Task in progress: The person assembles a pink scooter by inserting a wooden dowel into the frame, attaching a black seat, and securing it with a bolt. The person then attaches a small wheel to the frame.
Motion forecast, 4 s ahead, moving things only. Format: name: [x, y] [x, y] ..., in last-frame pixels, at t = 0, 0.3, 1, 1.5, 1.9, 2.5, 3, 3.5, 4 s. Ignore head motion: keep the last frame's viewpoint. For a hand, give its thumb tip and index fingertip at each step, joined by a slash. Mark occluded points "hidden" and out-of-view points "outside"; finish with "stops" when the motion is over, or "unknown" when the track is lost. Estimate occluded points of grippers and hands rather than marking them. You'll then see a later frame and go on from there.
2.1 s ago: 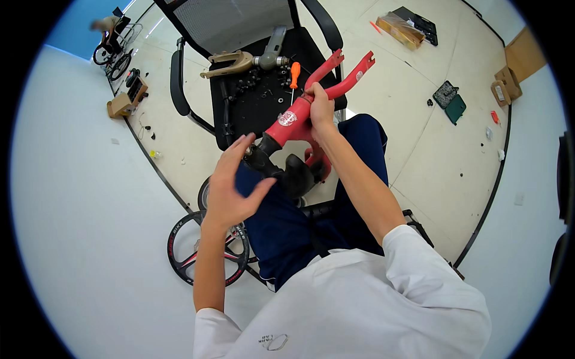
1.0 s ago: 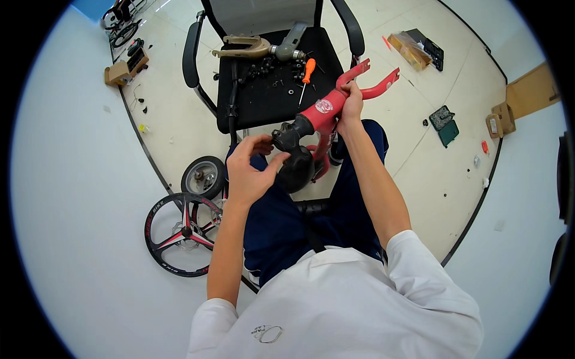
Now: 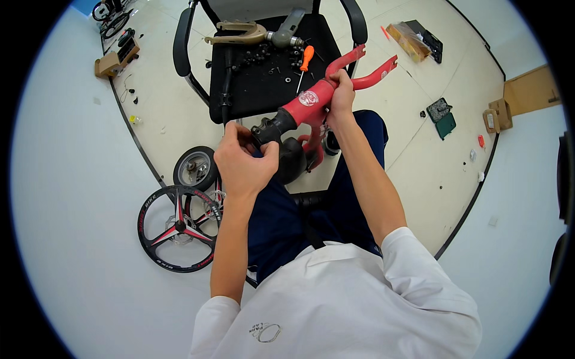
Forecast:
pink scooter frame with fork and black seat: [311, 100] [304, 101] [311, 102] [322, 102] [322, 102] [332, 99] [334, 99] [357, 91] [365, 85]
black folding stem clamp: [269, 131] [262, 132] [268, 135] [281, 135] [282, 136] [294, 132] [299, 132] [333, 121] [348, 116]
black stem cap with bolt: hidden hidden hidden hidden hidden [284, 139] [290, 139] [324, 132] [343, 126]
left hand: [264, 142]/[249, 138] [258, 143]/[245, 143] [259, 153]/[249, 139] [265, 150]/[260, 135] [262, 149]/[258, 138] [282, 153]/[265, 131] [282, 148]/[271, 135] [305, 144]/[295, 129] [307, 136]/[296, 123]
right hand: [333, 72]/[329, 78] [328, 73]/[323, 77] [337, 73]/[329, 77] [343, 75]/[335, 78] [342, 75]/[333, 77] [349, 74]/[342, 78] [350, 74]/[341, 76] [363, 71]/[348, 70] [368, 68]/[352, 68]

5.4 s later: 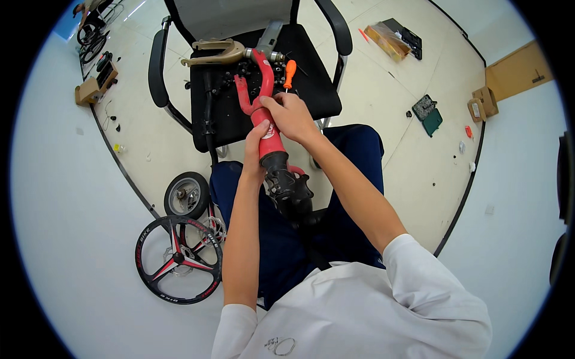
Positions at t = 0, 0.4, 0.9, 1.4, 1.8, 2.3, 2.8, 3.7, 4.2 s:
pink scooter frame with fork and black seat: [268, 132] [253, 132] [243, 131] [248, 140] [236, 131] [229, 150] [225, 154] [231, 165] [236, 172]
black folding stem clamp: [279, 180] [264, 177] [254, 173] [294, 170] [280, 149] [262, 156] [257, 157] [271, 173] [278, 187]
black stem cap with bolt: hidden hidden hidden [312, 174] [294, 152] [276, 158] [269, 157] [289, 173] [294, 186]
small black hex key: hidden [333, 123] [329, 158] [334, 167] [313, 154] [307, 149] [281, 151] hidden hidden
left hand: [264, 122]/[276, 125] [242, 121]/[260, 121] [229, 119]/[247, 117] [228, 124]/[234, 122] [224, 112]/[225, 118] [219, 138]/[230, 138] [215, 143]/[222, 144] [217, 154]/[224, 157] [222, 157]/[231, 162]
right hand: [264, 98]/[271, 107] [336, 120]/[333, 127] [331, 165]/[324, 171] [339, 171]/[334, 175] [315, 160]/[311, 163] [308, 152]/[304, 155] [283, 156]/[283, 158] [313, 114]/[314, 125] [303, 71]/[306, 65]

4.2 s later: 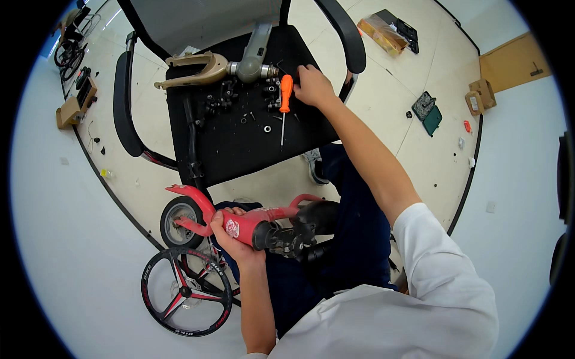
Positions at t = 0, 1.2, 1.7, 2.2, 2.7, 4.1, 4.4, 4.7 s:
pink scooter frame with fork and black seat: [236, 227] [234, 216] stops
black folding stem clamp: [286, 240] [280, 219] [279, 218] [279, 216] [280, 220] [280, 221] stops
black stem cap with bolt: [304, 238] [297, 219] [295, 217] [296, 216] [298, 219] [297, 221] [296, 220] [297, 227]
large black hex key: hidden [350, 254] [315, 249] [322, 232] [330, 213] [313, 263] [320, 220] [257, 297]
left hand: [218, 213]/[229, 215] [219, 206]/[223, 206] stops
right hand: [299, 83]/[302, 76] [350, 226]/[358, 246] [318, 245]/[325, 262] [307, 253]/[310, 254] [307, 253]/[322, 233] [322, 295]/[312, 291] [341, 230]/[322, 211] [297, 298]/[281, 282]

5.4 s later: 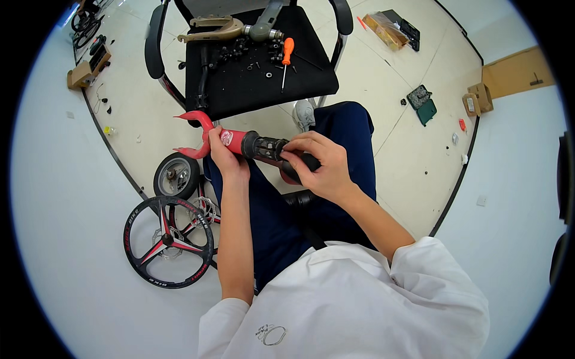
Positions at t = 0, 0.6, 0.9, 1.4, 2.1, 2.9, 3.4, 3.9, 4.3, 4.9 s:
pink scooter frame with fork and black seat: [230, 139] [234, 141] [237, 142] [230, 140] [232, 139] [246, 139] stops
black folding stem clamp: [269, 149] [270, 152] [279, 153] [266, 150] [270, 147] [282, 149] stops
left hand: [217, 126]/[222, 129] [218, 129]/[222, 133] [222, 130]/[226, 133] [219, 127]/[223, 131] [219, 126]/[223, 130] [229, 129]/[232, 131] stops

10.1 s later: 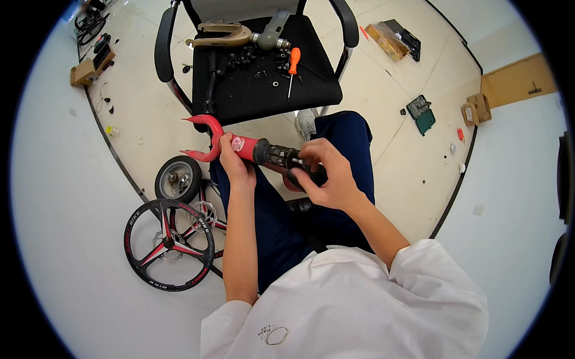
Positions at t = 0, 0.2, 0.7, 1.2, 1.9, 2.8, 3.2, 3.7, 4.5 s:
pink scooter frame with fork and black seat: [242, 146] [241, 147] [240, 147] [241, 147] [240, 147] [225, 152] [229, 147] [230, 145] [236, 147]
black folding stem clamp: [279, 156] [279, 157] [278, 157] [279, 158] [279, 158] [265, 165] [298, 156] [319, 99] [319, 72]
black stem cap with bolt: [296, 160] [295, 159] [295, 160] [295, 160] [309, 154] hidden hidden hidden hidden
right hand: [298, 164]/[303, 159] [297, 166]/[302, 161] [301, 167]/[303, 159] [299, 166]/[304, 162] [322, 147]/[314, 146] [269, 93]/[272, 81] [276, 172]/[276, 147] [308, 106]/[315, 95] [273, 169]/[281, 151]

